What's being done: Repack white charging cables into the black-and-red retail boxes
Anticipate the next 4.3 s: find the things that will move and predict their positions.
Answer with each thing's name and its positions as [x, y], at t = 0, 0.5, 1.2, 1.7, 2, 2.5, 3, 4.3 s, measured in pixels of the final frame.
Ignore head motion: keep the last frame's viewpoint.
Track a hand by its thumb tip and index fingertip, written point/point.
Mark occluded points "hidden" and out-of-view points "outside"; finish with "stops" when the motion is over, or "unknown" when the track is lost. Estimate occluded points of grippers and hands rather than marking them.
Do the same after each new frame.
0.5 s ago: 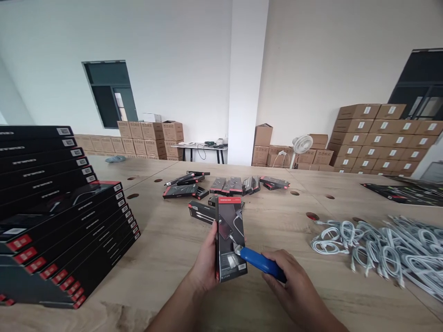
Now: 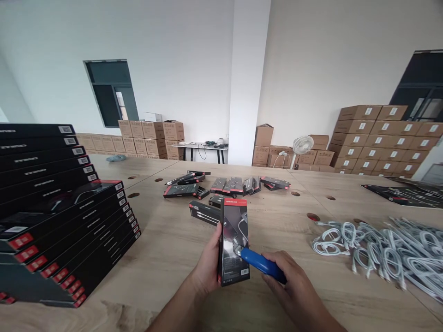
black-and-red retail box: [235, 240] [248, 255] [247, 253] [226, 228] [227, 228] [244, 245] [243, 244] [288, 293]
blue utility knife: [262, 264] [270, 254] [260, 261] [260, 253] [251, 265] [287, 235] [282, 244] [295, 252]
left hand: [223, 221]/[245, 233] [237, 228]/[258, 253] [233, 230]/[256, 250] [228, 237]/[226, 215] [231, 246]/[232, 218] [243, 269]/[248, 234] [234, 231]/[244, 233] [260, 295]/[273, 302]
right hand: [267, 272]/[261, 261] [273, 261]/[271, 248] [272, 271]/[264, 256] [262, 267]/[257, 260] [253, 283]/[251, 274] [284, 241]/[286, 245] [277, 248]/[285, 256] [323, 236]/[321, 250]

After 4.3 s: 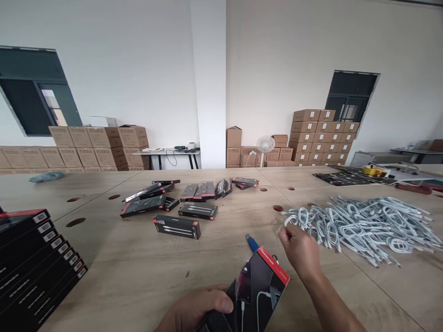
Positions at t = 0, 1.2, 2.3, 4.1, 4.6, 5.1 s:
black-and-red retail box: [255, 293] [230, 275] hidden [184, 265] [190, 264] [198, 264]
left hand: [229, 305]/[242, 307] [231, 259]/[232, 249] unknown
right hand: [283, 229]/[283, 242] [233, 269]/[227, 267] [441, 274]/outside [266, 243]/[258, 236] [224, 265]/[214, 260] [230, 276]/[223, 265]

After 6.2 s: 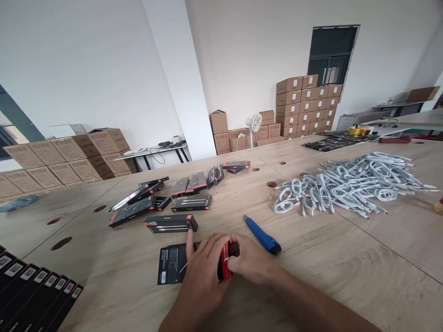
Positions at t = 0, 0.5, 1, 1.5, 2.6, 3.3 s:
black-and-red retail box: [192, 261] [196, 261] [186, 264] [172, 265] [166, 286] [182, 272]
inner tray with coiled white cable: hidden [234, 250] [225, 241] [219, 234] [226, 240] [216, 243]
left hand: [220, 270]/[234, 242] [225, 264]/[231, 237] [212, 259]/[215, 231] [206, 253]/[213, 228] [202, 275]/[212, 239] [207, 263]/[208, 226]
right hand: [229, 264]/[220, 252] [230, 252]/[225, 250] [227, 243]/[223, 232] [219, 243]/[212, 248] [244, 221]/[243, 227] [229, 238]/[219, 231]

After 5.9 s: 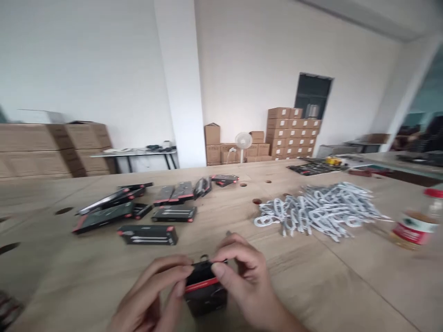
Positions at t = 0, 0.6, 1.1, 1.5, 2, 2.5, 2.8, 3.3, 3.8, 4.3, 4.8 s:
black-and-red retail box: [206, 288] [184, 306] [101, 327] hidden hidden hidden hidden hidden hidden hidden hidden
black-and-red retail box: [147, 235] [147, 235] [147, 235] [147, 235] [147, 235] [150, 246] [153, 253] [175, 267] [177, 265] [178, 265] [181, 267]
blue utility knife: [234, 254] [234, 254] [235, 256] [235, 257] [239, 259] [236, 251] [236, 247] [197, 286] stops
left hand: [179, 287]/[190, 280] [174, 299]/[189, 287] [161, 298]/[130, 251] unknown
right hand: [213, 268]/[208, 267] [218, 285]/[210, 279] unknown

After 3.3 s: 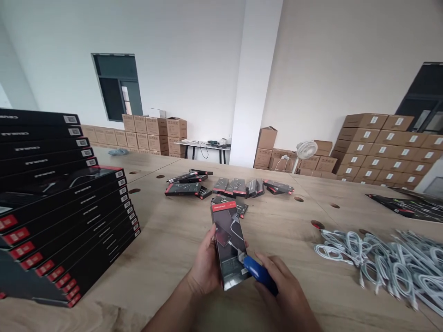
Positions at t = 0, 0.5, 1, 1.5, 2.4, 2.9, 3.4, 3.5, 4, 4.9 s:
black-and-red retail box: [230, 244] [232, 243] [233, 244] [235, 246] [240, 246] [233, 236] [246, 254] [245, 253] [251, 267] [283, 304]
blue utility knife: [258, 272] [257, 275] [257, 276] [257, 274] [273, 253] [255, 274] [288, 268] [292, 266] [302, 271] [302, 271]
left hand: [220, 225]/[240, 232] [220, 223]/[242, 234] [224, 224]/[243, 232] [224, 225]/[247, 245] [230, 226]/[255, 240] [237, 247]/[239, 230] [254, 269]/[255, 255] [251, 264]/[252, 251] [237, 231]/[256, 250] outside/[280, 317]
right hand: [263, 279]/[254, 256] [261, 283]/[251, 268] [261, 284]/[251, 269] [259, 278]/[253, 265] [270, 261]/[270, 250] [253, 285]/[252, 277] [280, 248]/[280, 252] [286, 253]/[288, 255] [259, 267]/[275, 280] [329, 233]/[336, 257]

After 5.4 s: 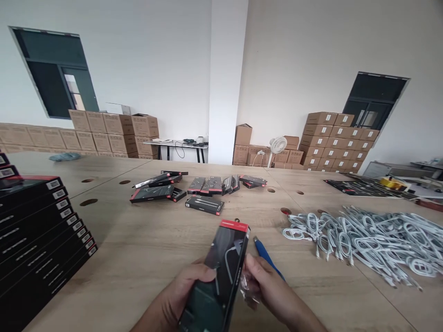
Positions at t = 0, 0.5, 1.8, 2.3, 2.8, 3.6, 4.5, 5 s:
black-and-red retail box: [218, 277] [222, 271] hidden hidden [206, 252] [191, 264] [194, 268] [193, 271]
clear plastic wrap: [249, 290] hidden [301, 234] hidden hidden hidden hidden hidden
left hand: [217, 275]/[234, 261] [228, 254]/[232, 257] unknown
right hand: [245, 254]/[240, 280] [223, 283]/[233, 300] [308, 227]/[304, 225] unknown

